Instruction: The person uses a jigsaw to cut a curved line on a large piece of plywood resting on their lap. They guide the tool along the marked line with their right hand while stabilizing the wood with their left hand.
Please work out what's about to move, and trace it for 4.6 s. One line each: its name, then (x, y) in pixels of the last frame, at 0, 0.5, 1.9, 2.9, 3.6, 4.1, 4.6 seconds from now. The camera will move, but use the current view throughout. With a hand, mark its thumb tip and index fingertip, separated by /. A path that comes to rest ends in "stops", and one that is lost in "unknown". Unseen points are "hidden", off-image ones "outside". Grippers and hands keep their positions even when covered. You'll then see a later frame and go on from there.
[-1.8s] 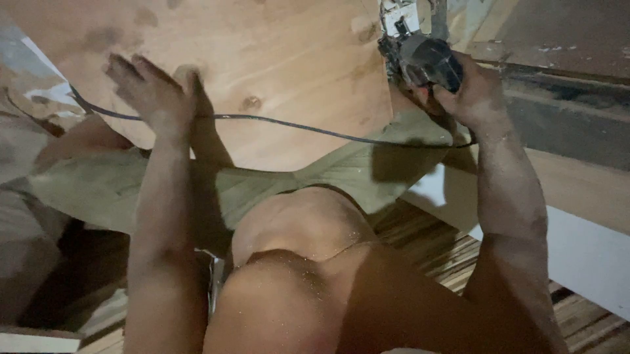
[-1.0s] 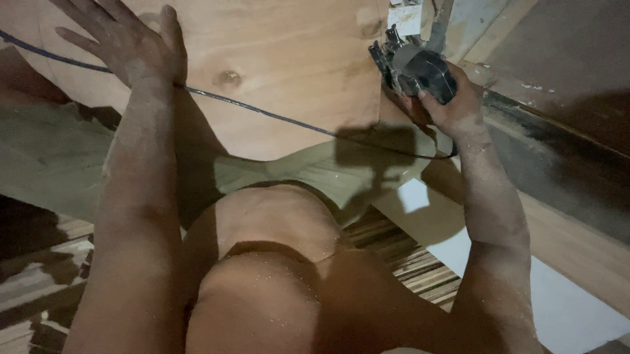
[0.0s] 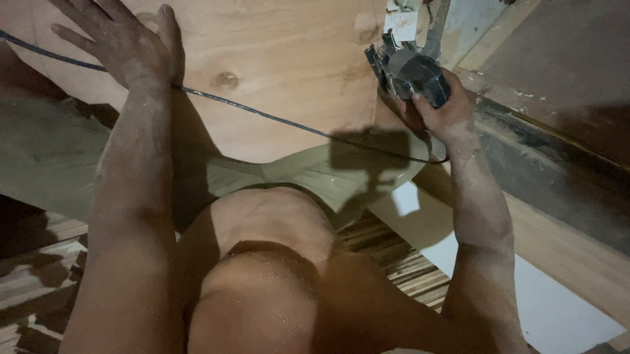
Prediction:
black and red corded jigsaw: (411, 75) (411, 75) (408, 74) (408, 71) (408, 67) (408, 65) (407, 60)
large plywood sheet: (220, 56) (222, 54) (223, 57) (223, 58) (224, 55) (224, 54) (220, 43)
right hand: (418, 95)/(440, 70) (416, 94)/(439, 68) (413, 87)/(438, 61) (412, 80)/(439, 61) (411, 75)/(433, 60) (411, 73)/(443, 55) (411, 69)/(438, 51)

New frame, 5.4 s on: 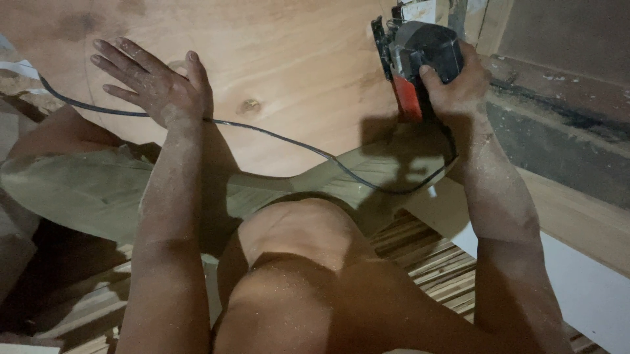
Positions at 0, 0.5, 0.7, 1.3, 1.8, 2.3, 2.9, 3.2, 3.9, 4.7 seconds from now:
black and red corded jigsaw: (421, 58) (421, 53) (420, 51) (418, 43) (418, 40) (424, 36) (422, 30) (419, 27) (420, 20) (416, 14)
left hand: (186, 50)/(116, 42) (187, 49)/(116, 41) (186, 49)/(115, 41) (186, 51)/(115, 43) (188, 50)/(119, 42) (197, 52)/(124, 46) stops
right hand: (425, 67)/(454, 41) (425, 62)/(455, 37) (426, 62)/(455, 33) (424, 51)/(452, 22) (424, 50)/(457, 19) (428, 47)/(461, 16) (427, 39)/(459, 7) (426, 37)/(459, 3) (425, 30)/outside (422, 19)/outside

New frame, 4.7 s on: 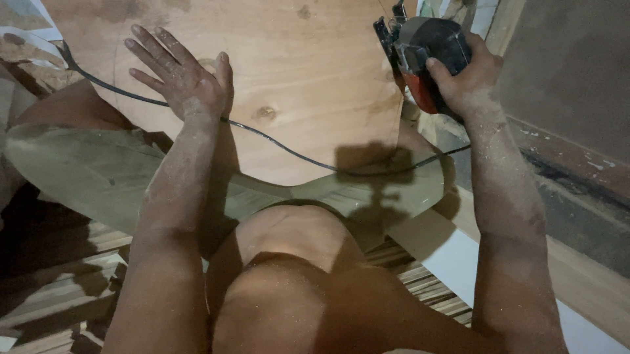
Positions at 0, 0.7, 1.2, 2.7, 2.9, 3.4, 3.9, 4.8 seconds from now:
black and red corded jigsaw: (427, 54) (424, 47) (422, 43) (419, 32) (418, 29) (417, 24) (416, 19) (415, 11)
large plywood sheet: (254, 72) (253, 66) (254, 61) (251, 64) stops
right hand: (432, 59)/(460, 34) (430, 56)/(462, 27) (425, 49)/(455, 18) (423, 39)/(454, 2) (423, 37)/(453, 2) (422, 33)/outside (419, 27)/outside (416, 17)/outside

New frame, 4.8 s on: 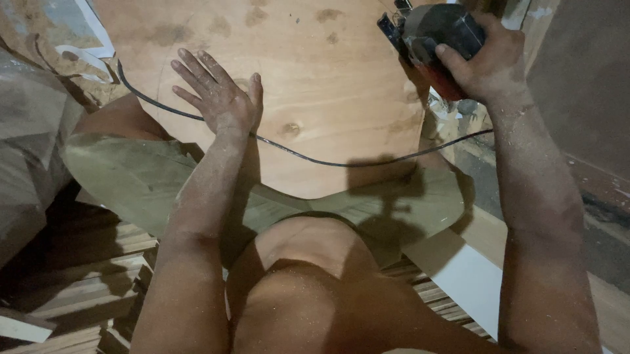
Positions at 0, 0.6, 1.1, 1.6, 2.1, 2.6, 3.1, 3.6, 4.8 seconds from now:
black and red corded jigsaw: (438, 41) (435, 35) (433, 30) (431, 21) (427, 17) (424, 11) (420, 7) (417, 1) outside
large plywood sheet: (279, 84) (278, 83) (277, 83) (276, 85) (275, 85) (271, 95) stops
right hand: (439, 46)/(467, 16) (439, 44)/(470, 8) (436, 37)/(467, 0) (434, 32)/outside (431, 27)/outside (431, 21)/outside (429, 18)/outside (428, 16)/outside (412, 5)/outside

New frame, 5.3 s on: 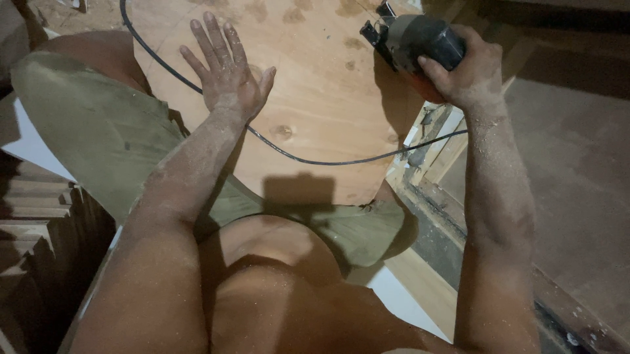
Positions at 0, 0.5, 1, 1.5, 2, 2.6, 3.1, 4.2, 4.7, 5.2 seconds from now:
black and red corded jigsaw: (418, 46) (415, 42) (414, 38) (408, 33) (404, 28) (400, 23) (398, 18) (389, 6) (383, 2) outside
right hand: (424, 59)/(446, 31) (421, 56)/(442, 24) (419, 51)/(440, 20) (412, 47)/(437, 14) (407, 44)/(430, 9) (404, 39)/(426, 8) (402, 36)/outside (397, 25)/outside (393, 22)/outside (386, 17)/outside

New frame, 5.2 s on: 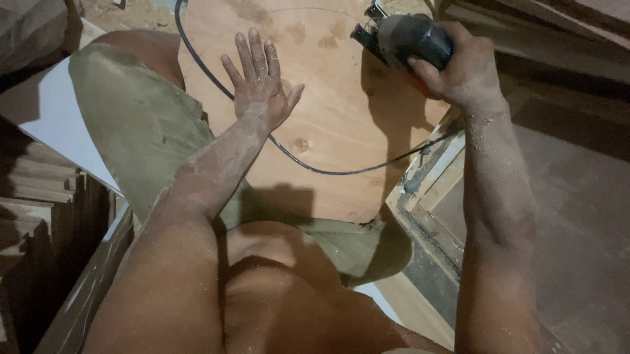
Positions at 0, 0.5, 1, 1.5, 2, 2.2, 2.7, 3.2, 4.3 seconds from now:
black and red corded jigsaw: (408, 43) (402, 45) (397, 47) (390, 39) (396, 10) (394, 5) (383, 29) (462, 120) (485, 174)
large plywood sheet: (306, 104) (308, 103) (308, 101) (320, 95) (327, 91) (328, 93) (304, 93) (314, 117) hidden
left hand: (302, 85)/(268, 40) (301, 85)/(268, 40) (302, 84)/(269, 39) (302, 85)/(266, 41) (297, 76)/(264, 31) (298, 76)/(263, 32) (260, 32)/(205, 18) outside/(209, 3) unknown
right hand: (414, 61)/(433, 30) (406, 51)/(431, 25) (400, 44)/(429, 25) (389, 35)/(414, 22) (384, 18)/(406, 14) (377, 13)/(404, 13) (373, 26)/outside (468, 125)/(495, 108) (486, 191)/(509, 177)

